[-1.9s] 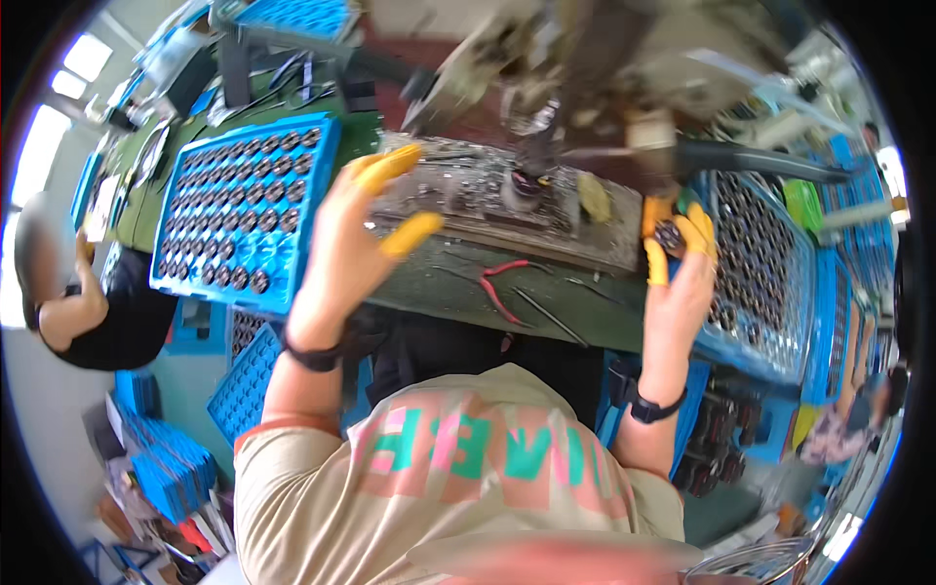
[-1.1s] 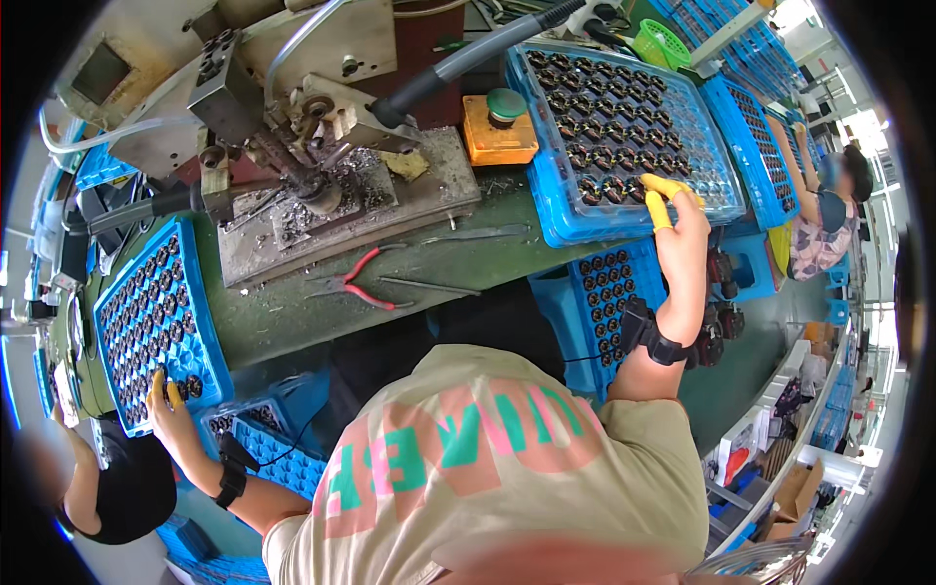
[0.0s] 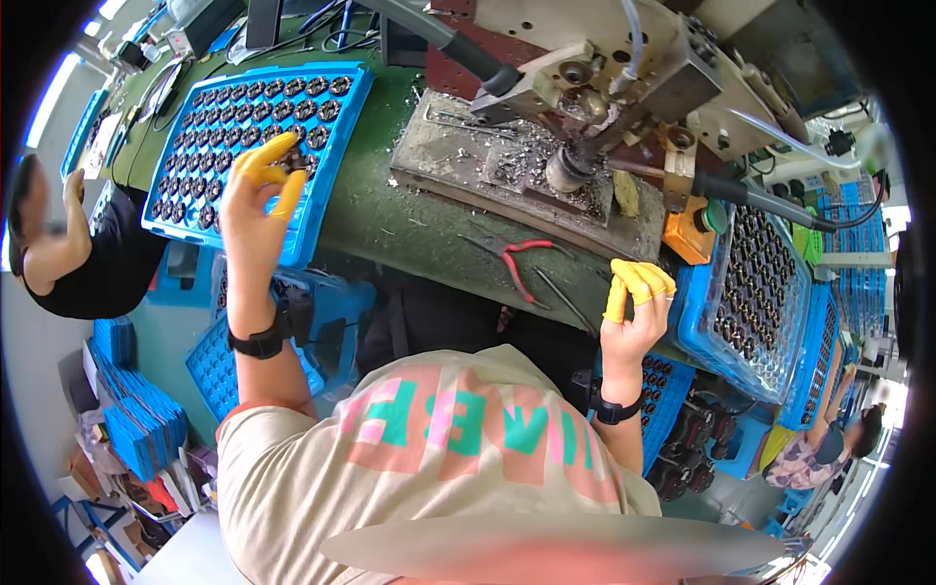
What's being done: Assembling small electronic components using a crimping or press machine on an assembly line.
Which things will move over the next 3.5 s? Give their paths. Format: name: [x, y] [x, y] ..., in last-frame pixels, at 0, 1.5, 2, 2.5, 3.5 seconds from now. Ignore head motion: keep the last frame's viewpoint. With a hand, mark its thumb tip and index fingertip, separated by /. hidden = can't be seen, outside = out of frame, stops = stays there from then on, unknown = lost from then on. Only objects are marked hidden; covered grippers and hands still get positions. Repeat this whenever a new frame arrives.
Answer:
round black wire-wound component: [292, 159] [331, 160] [337, 161] [342, 163] [346, 165]
left hand: [299, 180]/[285, 149] [336, 181]/[328, 148] [340, 180]/[333, 148] stops

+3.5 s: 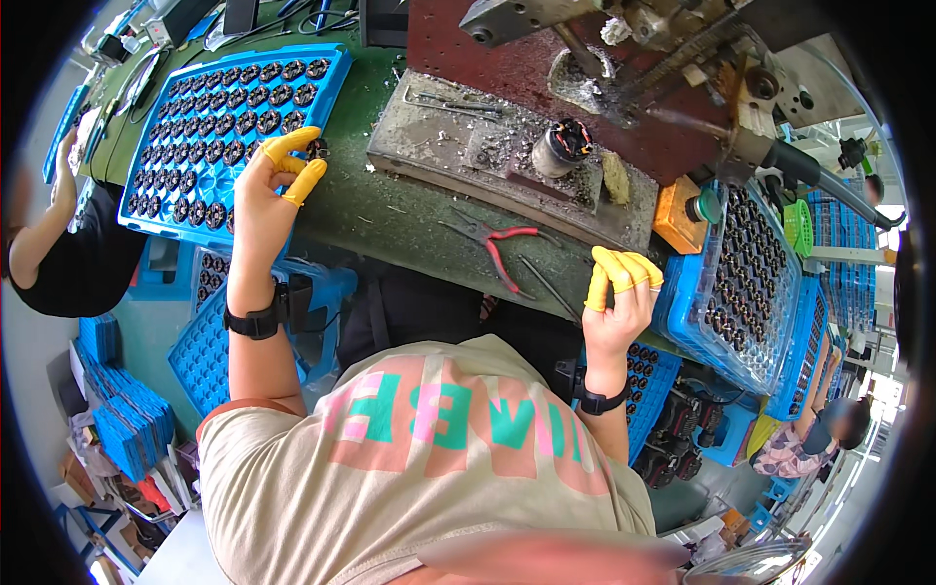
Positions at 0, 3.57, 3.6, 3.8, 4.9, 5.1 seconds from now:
round black wire-wound component: [569, 139] [569, 139] [569, 139] [569, 139] [575, 147] [621, 164]

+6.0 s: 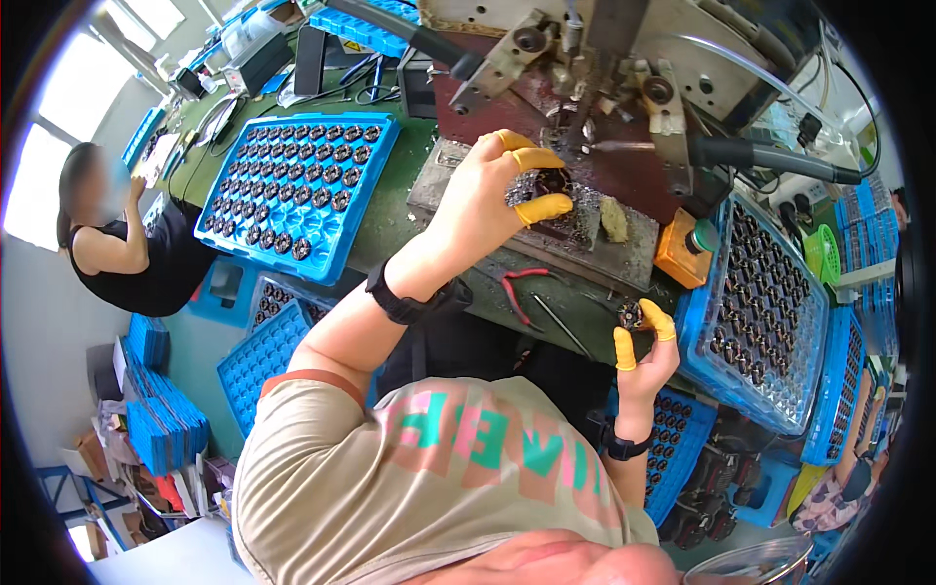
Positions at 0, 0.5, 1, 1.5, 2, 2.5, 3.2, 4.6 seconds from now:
round black wire-wound component: [630, 314] [619, 313] [624, 306] [686, 269] [688, 251] [663, 256] [762, 376] hidden
round black wire-wound component: [301, 249] [301, 249] [301, 249] [301, 249] [301, 249] [284, 247] [283, 243] [359, 215]
left hand: [565, 206]/[557, 162] [568, 208]/[560, 171] [567, 212]/[568, 191] [572, 210]/[561, 139] [470, 214]/[473, 175] [294, 246]/[290, 229] [294, 246]/[288, 229] [375, 229]/[362, 195]
right hand: [614, 327]/[643, 305] [605, 325]/[634, 304] [606, 318]/[636, 299] [662, 280]/[697, 271] [667, 253]/[696, 246] [650, 262]/[684, 248] [762, 400]/[774, 380] [604, 310]/[606, 302]

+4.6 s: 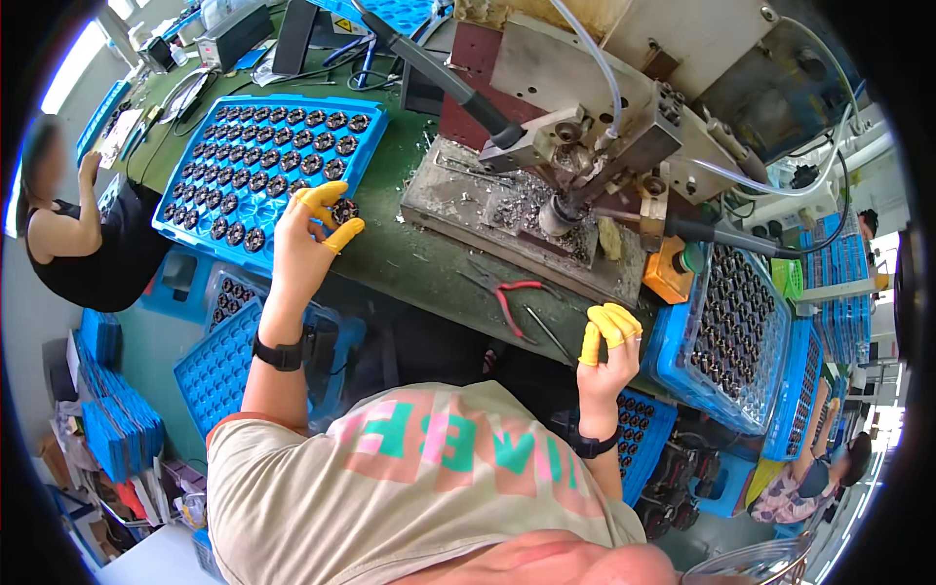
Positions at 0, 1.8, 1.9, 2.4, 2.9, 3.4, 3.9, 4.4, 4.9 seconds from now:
round black wire-wound component: [566, 208] [610, 316] [609, 318] [605, 322] [602, 320] [596, 320] stops
round black wire-wound component: [344, 212] [459, 204] [495, 206] [573, 206] [567, 203] [565, 203] [565, 201] [569, 203] [570, 209]
left hand: [355, 227]/[345, 189] [461, 233]/[463, 185] [490, 234]/[494, 185] [567, 234]/[564, 186] [564, 229]/[553, 186] [563, 228]/[551, 186] [564, 228]/[552, 184] [567, 232]/[557, 185] [565, 228]/[573, 197]
right hand: [591, 322]/[594, 315] [591, 330]/[619, 311] [588, 328]/[616, 310] [581, 332]/[609, 312] [575, 331]/[606, 310] stops

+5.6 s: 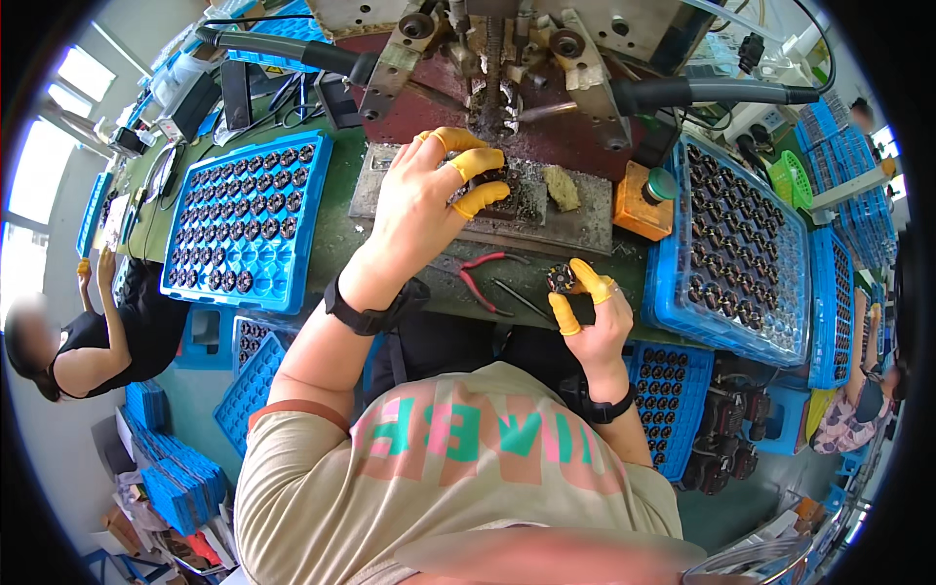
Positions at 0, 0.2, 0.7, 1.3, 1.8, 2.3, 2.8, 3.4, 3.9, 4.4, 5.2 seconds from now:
round black wire-wound component: [563, 278] [562, 278] [562, 277] [559, 277] [559, 277] [558, 277] [556, 277] [559, 277] [582, 275] [616, 271] [637, 210]
left hand: [496, 193]/[496, 160] [502, 193]/[497, 161] [503, 194]/[498, 161] [501, 193]/[498, 160] [500, 195]/[496, 160] [499, 194]/[497, 160] [498, 195]/[496, 160] [506, 194]/[485, 145] [482, 213]/[469, 154] [243, 262]/[229, 243] [236, 276]/[229, 261]
right hand: [550, 294]/[575, 266] [549, 293]/[575, 265] [549, 293]/[575, 265] [547, 293]/[574, 265] [548, 293]/[572, 266] [548, 293]/[572, 266] [547, 293]/[571, 265] [549, 293]/[573, 264] [571, 292]/[597, 261] [592, 290]/[635, 256] [625, 224]/[651, 206]

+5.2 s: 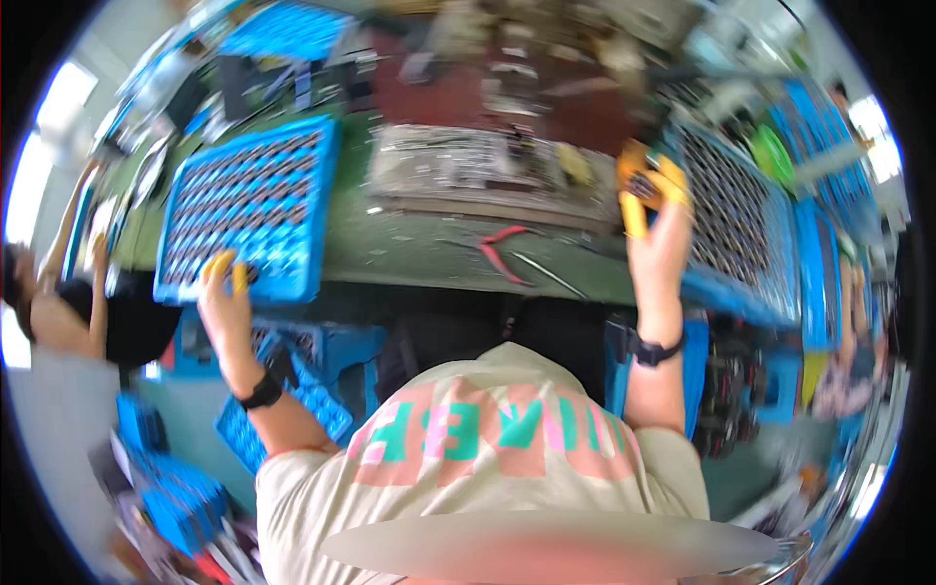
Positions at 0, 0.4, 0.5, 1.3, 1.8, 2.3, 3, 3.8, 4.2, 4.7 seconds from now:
round black wire-wound component: [643, 187] [651, 180] [659, 187] [767, 288] [759, 285] hidden hidden hidden hidden hidden
round black wire-wound component: [519, 143] [519, 143] [519, 143] [519, 143] [519, 143] [519, 143] [519, 143] [527, 143] [611, 228] [600, 246]
round black wire-wound component: [249, 273] [249, 273] [259, 268] [234, 245] [284, 220] [297, 223] [297, 222] [309, 221] [445, 165] [522, 145]
left hand: [240, 268]/[233, 253] [240, 267]/[233, 259] [261, 262]/[249, 253] [241, 249]/[227, 232] [291, 227]/[278, 202] [301, 236]/[288, 209] [315, 230]/[296, 207] [323, 236]/[300, 209] [468, 186]/[454, 136] [537, 171]/[520, 131]
right hand: [633, 200]/[656, 183] [648, 192]/[675, 176] [651, 197]/[676, 180] [767, 300]/[772, 286] [766, 295]/[773, 277] [762, 291]/[760, 275] [568, 263]/[557, 256] [531, 176]/[554, 140] [600, 247]/[626, 220] [588, 263]/[610, 239]

